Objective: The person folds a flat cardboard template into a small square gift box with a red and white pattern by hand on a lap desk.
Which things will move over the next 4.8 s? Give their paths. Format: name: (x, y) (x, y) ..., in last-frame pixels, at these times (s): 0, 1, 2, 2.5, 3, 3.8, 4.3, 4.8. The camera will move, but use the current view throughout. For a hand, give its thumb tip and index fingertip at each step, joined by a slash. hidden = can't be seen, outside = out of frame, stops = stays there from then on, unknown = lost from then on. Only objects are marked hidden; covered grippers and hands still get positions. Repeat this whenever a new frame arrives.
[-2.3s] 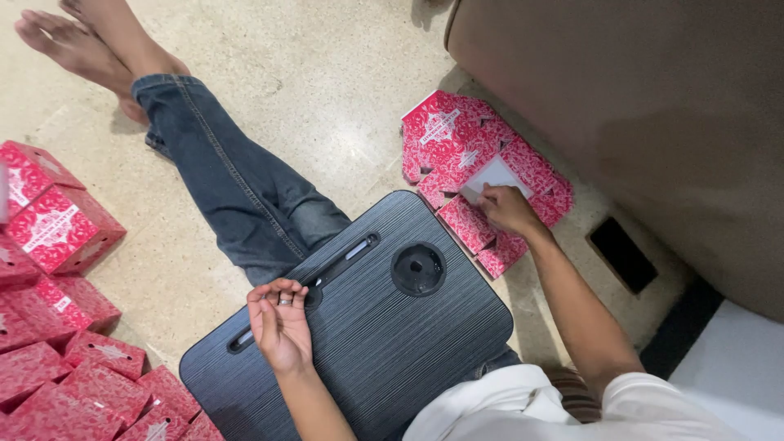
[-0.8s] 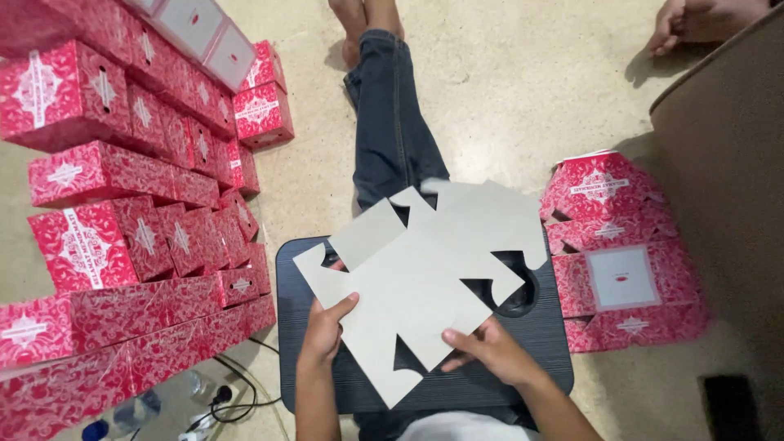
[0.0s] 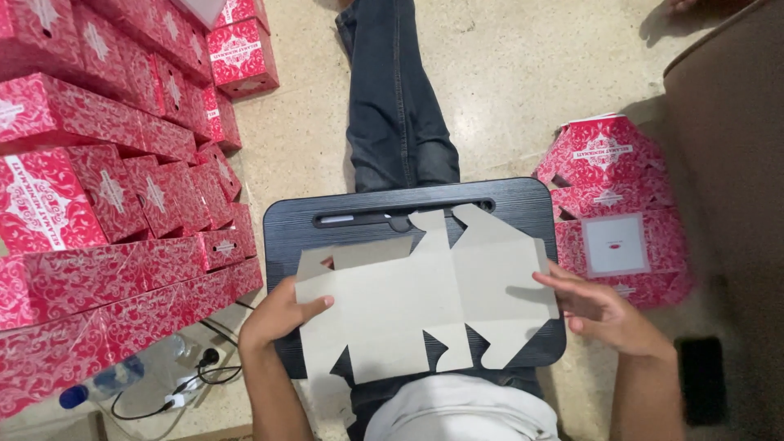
red and white patterned cardboard box template: (416, 300) (424, 321) (419, 358) (429, 373) (413, 334) (429, 297) (434, 321) (414, 331)
dark grey lap desk: (414, 279) (419, 307) (418, 352) (424, 338) (419, 342) (437, 385) stops
left hand: (333, 299)/(337, 274) (329, 308)/(272, 269) (329, 369)/(277, 349) (371, 380)/(329, 341) (441, 374)/(421, 325) (455, 359)/(444, 315) (457, 364)/(448, 321) (436, 350)/(435, 314)
right hand: (567, 324)/(538, 280) (538, 278)/(539, 262) (548, 281)/(550, 252) (557, 291)/(561, 257) (546, 286)/(562, 251) (544, 283)/(554, 264) (610, 371)/(560, 304) (471, 371)/(465, 343)

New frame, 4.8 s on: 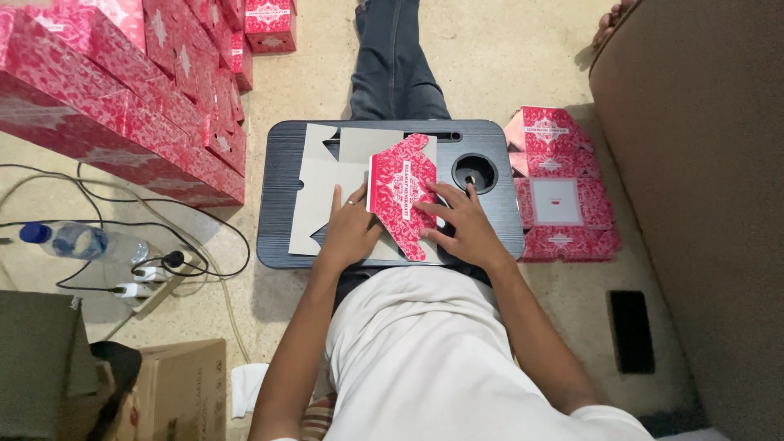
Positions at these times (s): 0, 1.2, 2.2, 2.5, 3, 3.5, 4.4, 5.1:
left hand: (390, 219)/(393, 192) (412, 219)/(378, 178) (417, 223)/(383, 183) (417, 223)/(382, 183) (419, 227)/(382, 183) (425, 236)/(373, 189) (423, 226)/(382, 179) (407, 221)/(363, 172)
right hand: (418, 233)/(415, 208) (439, 208)/(431, 207) (439, 239)/(429, 233) (439, 252)/(428, 236) (424, 238)/(430, 205) (431, 249)/(427, 241) (440, 243)/(441, 219) (427, 221)/(427, 191)

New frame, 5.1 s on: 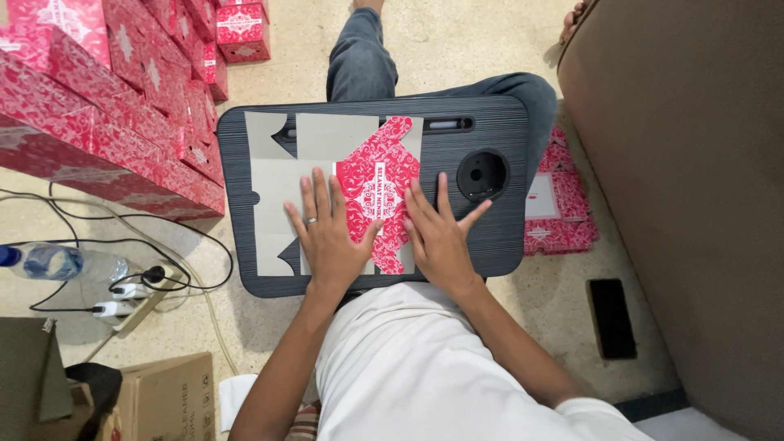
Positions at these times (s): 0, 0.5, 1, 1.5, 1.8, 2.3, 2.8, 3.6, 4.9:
right hand: (403, 221)/(402, 191) (410, 231)/(403, 203) (414, 226)/(411, 199) (418, 241)/(413, 221) (418, 240)/(412, 223) (418, 240)/(413, 222) (418, 240)/(413, 222) (416, 238)/(411, 223) (414, 248)/(406, 232)

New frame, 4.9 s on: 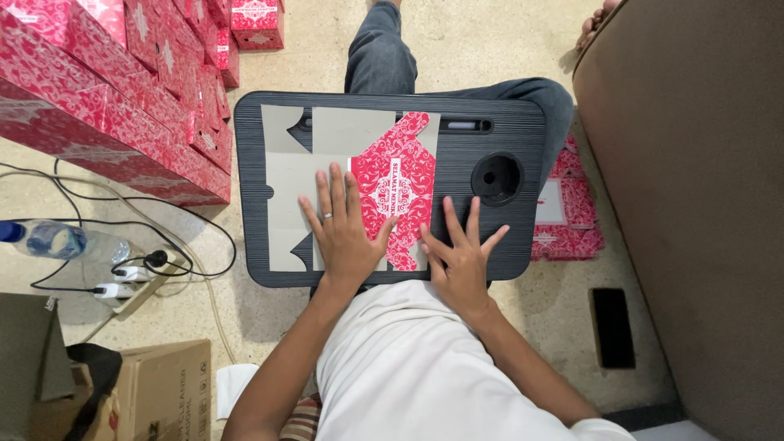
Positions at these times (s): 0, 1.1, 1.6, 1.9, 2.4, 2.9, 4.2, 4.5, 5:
red and white patterned cardboard box template: (355, 190) (355, 190) (354, 191) (352, 191) (354, 190) (354, 191) (354, 190) (361, 191) (371, 198)
left hand: (400, 218)/(354, 173) (399, 218)/(353, 173) (400, 219)/(353, 174) (399, 218)/(352, 174) (398, 218)/(353, 173) (399, 219)/(352, 174) (397, 218)/(337, 177) (399, 220)/(353, 180) (390, 228)/(358, 192)
right hand: (423, 246)/(416, 230) (425, 242)/(417, 225) (434, 177)/(426, 161) (428, 181)/(421, 165) (427, 239)/(418, 222) (432, 175)/(425, 159) (417, 231)/(425, 195) (416, 247)/(443, 203) (420, 255)/(439, 207)

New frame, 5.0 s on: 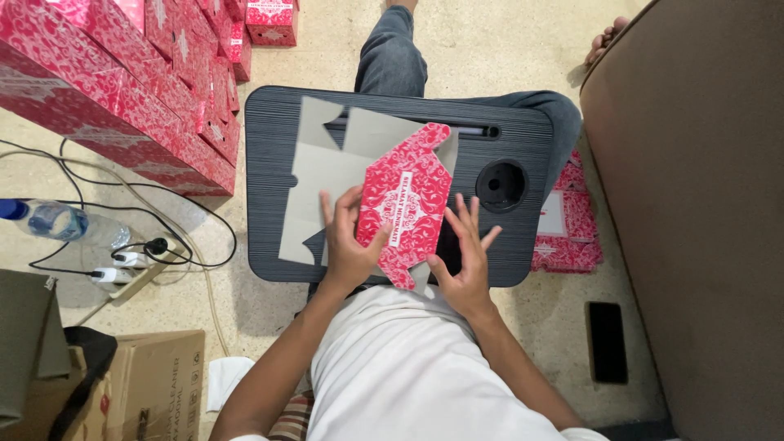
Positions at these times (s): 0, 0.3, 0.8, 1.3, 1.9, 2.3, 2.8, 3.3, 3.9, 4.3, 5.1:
red and white patterned cardboard box template: (377, 196) (386, 191) (363, 193) stops
left hand: (395, 228)/(365, 189) (358, 216)/(341, 179) (326, 201)/(298, 169) (325, 200)/(291, 153) (400, 231)/(390, 185) (398, 233)/(389, 184) stops
right hand: (423, 256)/(444, 209) (394, 244)/(408, 196) (403, 261)/(395, 247) (402, 257)/(393, 245) (407, 250)/(395, 236) (412, 235)/(401, 219) (417, 195)/(409, 178) (408, 242)/(399, 228) (420, 200)/(412, 183) (414, 212)/(408, 195) (417, 209)/(412, 194)

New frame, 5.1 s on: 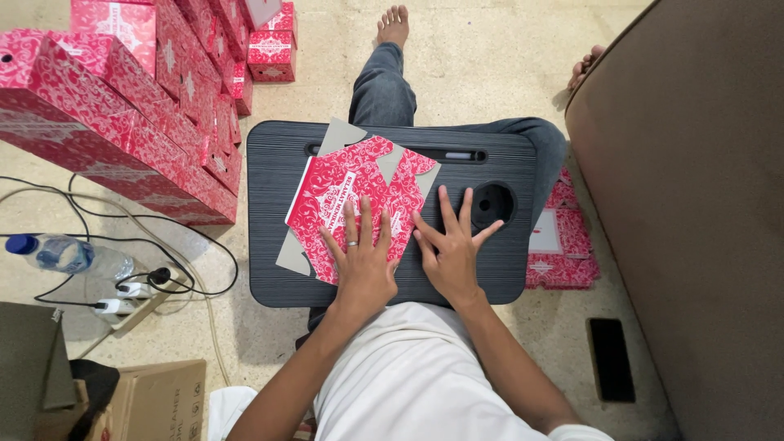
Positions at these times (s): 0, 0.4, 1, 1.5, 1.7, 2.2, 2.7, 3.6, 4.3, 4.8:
red and white patterned cardboard box template: (360, 213) (361, 214) (359, 214) (360, 214) (361, 213) (366, 217) (368, 218) (444, 266) (452, 310) (431, 308)
left hand: (396, 260)/(389, 212) (396, 261)/(389, 213) (403, 257)/(389, 210) (405, 257)/(390, 209) (401, 262)/(395, 216) (350, 237)/(318, 191) (371, 253)/(337, 196) (424, 330)/(439, 271) (426, 356)/(403, 312) (323, 322)/(329, 341)
right hand: (416, 231)/(410, 217) (413, 234)/(407, 217) (404, 266)/(400, 243) (406, 266)/(403, 244) (407, 269)/(403, 245) (394, 327)/(394, 267) (393, 332)/(395, 267) (412, 329)/(404, 293) (446, 287)/(419, 268) (484, 259)/(485, 238)

